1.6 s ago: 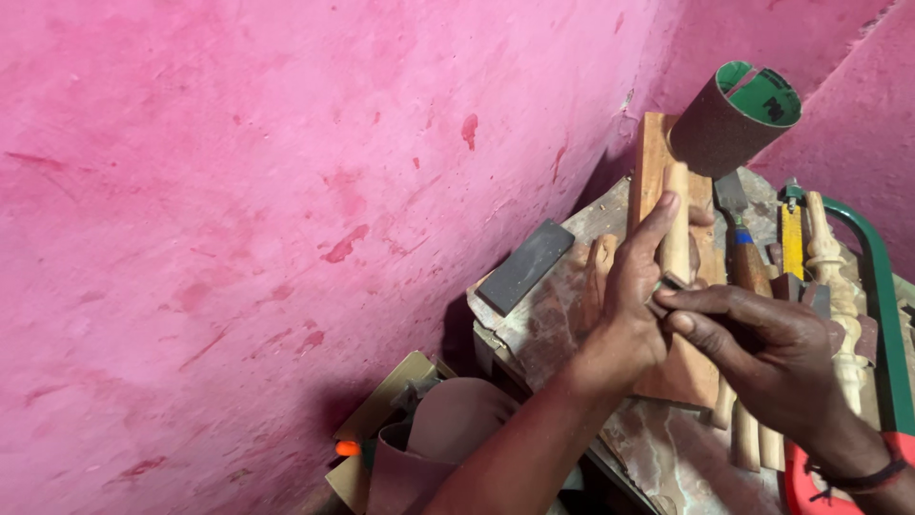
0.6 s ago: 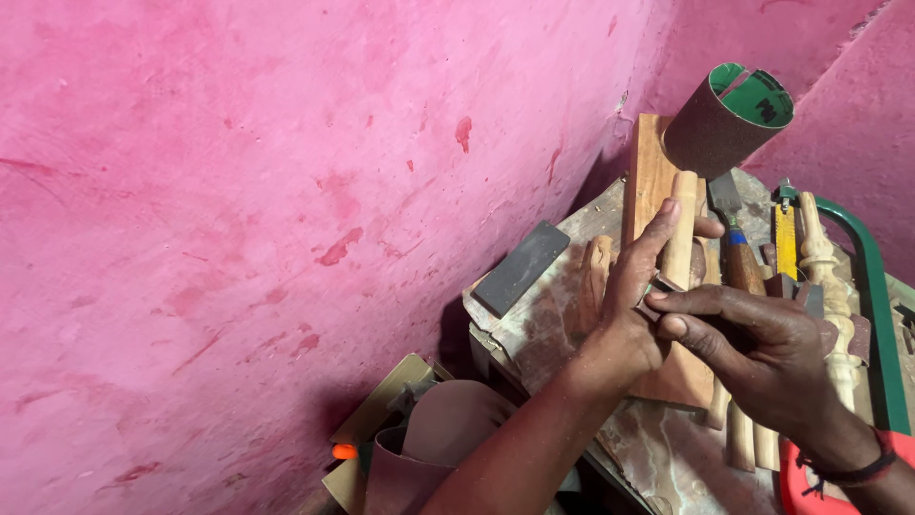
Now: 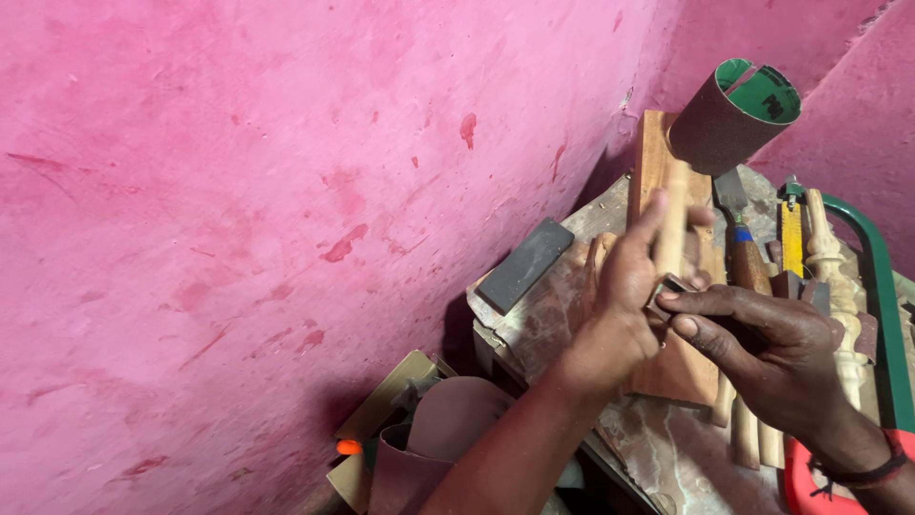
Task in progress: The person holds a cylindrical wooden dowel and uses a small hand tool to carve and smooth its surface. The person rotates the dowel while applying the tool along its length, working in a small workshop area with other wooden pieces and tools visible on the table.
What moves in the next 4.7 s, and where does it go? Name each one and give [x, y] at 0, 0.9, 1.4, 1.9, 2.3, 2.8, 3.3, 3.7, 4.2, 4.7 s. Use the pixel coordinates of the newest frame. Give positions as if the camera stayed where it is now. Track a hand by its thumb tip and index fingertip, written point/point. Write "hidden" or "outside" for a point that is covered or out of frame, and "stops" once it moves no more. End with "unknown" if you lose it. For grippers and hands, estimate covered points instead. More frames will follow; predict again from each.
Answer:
pale wooden dowel: [671, 237] [671, 237] [669, 237] [683, 244] [683, 249] [669, 243] [670, 248] [683, 262] [679, 263] [670, 254]
small folded sandpaper piece: [668, 295] [671, 296] [677, 292] [668, 294] [684, 267] [670, 305] [673, 282] [694, 256] [687, 281] [659, 310]
left hand: [653, 190]/[704, 220] [654, 193]/[707, 218] [655, 193]/[706, 221] [670, 203]/[704, 232] [671, 201]/[698, 231] [665, 197]/[689, 229] [666, 206]/[684, 242] [686, 212]/[707, 235] [689, 214]/[704, 251] [662, 204]/[700, 241]
right hand: [689, 326]/[675, 300] [689, 332]/[673, 305] [696, 325]/[683, 299] [693, 332]/[677, 303] [704, 307]/[690, 281] [685, 329]/[672, 305] [700, 317]/[683, 300] [717, 299]/[703, 277] [707, 318]/[693, 302] [683, 336]/[664, 314]

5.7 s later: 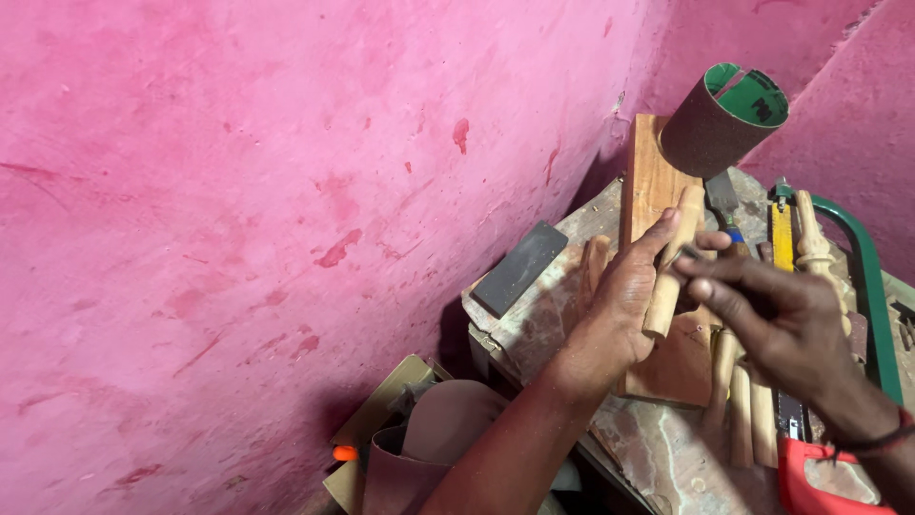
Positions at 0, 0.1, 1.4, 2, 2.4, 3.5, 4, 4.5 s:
small folded sandpaper piece: [683, 259] [652, 305] [680, 254] [660, 301] [652, 304] [648, 308] [667, 273] [691, 254]
left hand: [663, 211]/[717, 240] [654, 207]/[706, 236] [664, 225]/[702, 238] [670, 198]/[733, 228] [670, 196]/[726, 232] [663, 203]/[711, 212] [670, 203]/[720, 211] [668, 225]/[708, 227]
right hand: [700, 304]/[682, 283] [676, 329]/[659, 303] [702, 293]/[686, 274] [683, 329]/[666, 317] [678, 332]/[658, 305] [670, 335]/[651, 306] [689, 310]/[673, 297] [699, 298]/[685, 276]

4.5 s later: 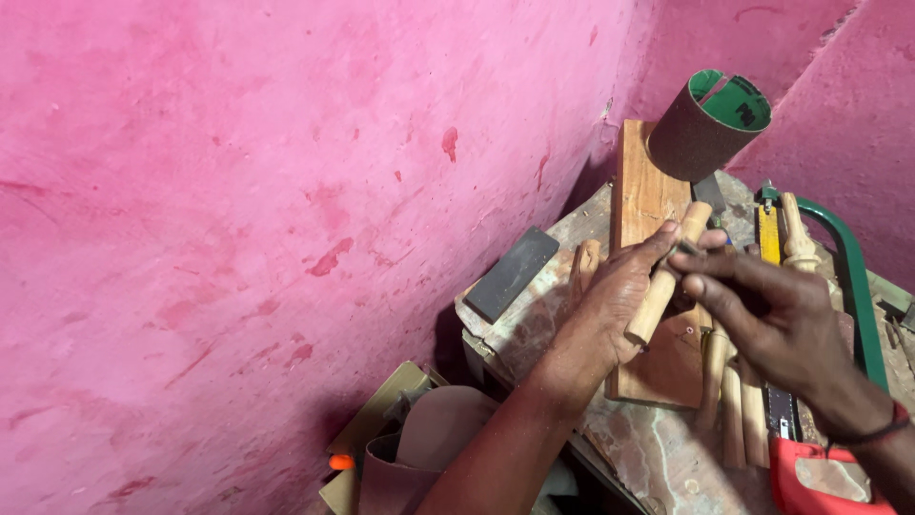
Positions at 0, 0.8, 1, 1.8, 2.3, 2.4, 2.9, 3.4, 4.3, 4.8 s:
small folded sandpaper piece: [681, 256] [673, 266] [652, 281] [655, 278] [681, 254] [663, 282] [639, 306] [662, 268] [679, 259] [653, 299]
left hand: [658, 227]/[697, 230] [665, 211]/[707, 219] [653, 211]/[702, 226] [656, 216]/[695, 215] [660, 227]/[683, 216] [664, 229]/[683, 213] [676, 214]/[692, 196] [657, 224]/[677, 205] [657, 233]/[679, 218] [674, 221]/[694, 203]
right hand: [689, 299]/[675, 277] [689, 305]/[671, 284] [673, 320]/[656, 301] [679, 307]/[660, 293] [690, 296]/[676, 273] [683, 312]/[669, 296] [657, 330]/[644, 308] [679, 307]/[664, 290] [690, 296]/[675, 273] [675, 327]/[662, 313]

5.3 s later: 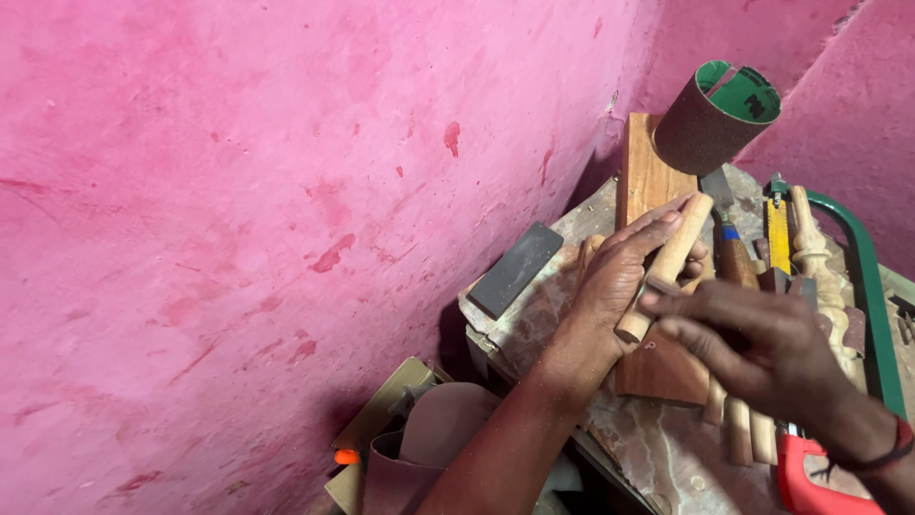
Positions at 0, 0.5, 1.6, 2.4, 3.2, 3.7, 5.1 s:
small folded sandpaper piece: [652, 295] [681, 253] [654, 290] [648, 295] [654, 292] [678, 255] [655, 295]
right hand: [674, 325]/[656, 304] [697, 295]/[681, 278] [675, 319]/[664, 308] [671, 330]/[657, 317] [686, 307]/[671, 286] [691, 293]/[676, 273] [672, 329]/[658, 307]

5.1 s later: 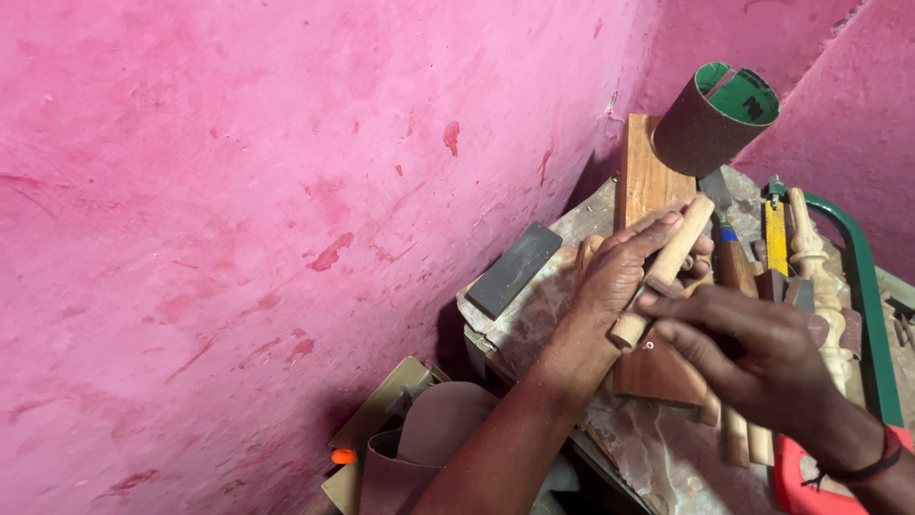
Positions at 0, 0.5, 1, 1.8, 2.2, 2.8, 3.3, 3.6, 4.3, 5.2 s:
small folded sandpaper piece: [652, 296] [643, 300] [677, 255] [671, 262] [671, 262] [644, 303] [647, 289] [644, 304] [676, 256] [668, 273]
right hand: [669, 330]/[655, 308] [662, 332]/[651, 318] [689, 296]/[675, 273] [686, 305]/[671, 280] [686, 304]/[673, 280] [658, 329]/[641, 303] [669, 325]/[654, 310] [662, 336]/[644, 310] [693, 289]/[680, 263] [685, 307]/[668, 294]

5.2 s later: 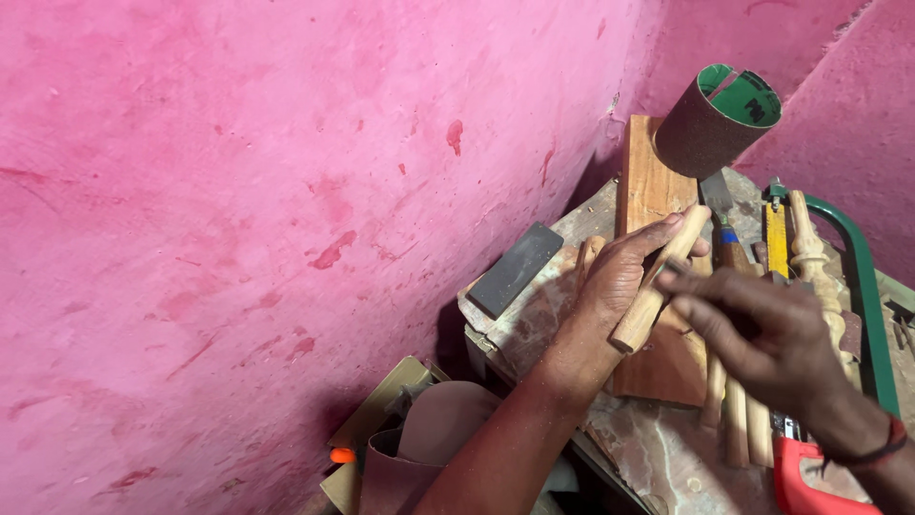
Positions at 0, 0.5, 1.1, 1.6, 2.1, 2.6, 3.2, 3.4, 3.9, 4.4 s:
pale wooden dowel: [661, 279] [656, 272] [665, 276] [669, 268] [673, 258] [673, 251] [683, 265] [674, 259] [673, 260] [683, 266]
small folded sandpaper piece: [669, 273] [650, 297] [679, 257] [686, 250] [676, 259] [666, 279] [712, 235] [669, 276] [667, 274] [702, 243]
left hand: [668, 223]/[696, 221] [659, 220]/[682, 220] [662, 230]/[694, 229] [671, 223]/[689, 241] [665, 223]/[687, 242] [669, 215]/[689, 207] [683, 226]/[697, 229] [672, 218]/[688, 217] [666, 233]/[680, 232] [680, 228]/[701, 235]
right hand: [686, 308]/[669, 295] [669, 326]/[653, 304] [691, 291]/[677, 265] [695, 284]/[686, 257] [691, 293]/[681, 268] [680, 312]/[668, 292] [721, 273]/[709, 251] [687, 307]/[672, 286] [689, 307]/[673, 293] [710, 284]/[698, 263]

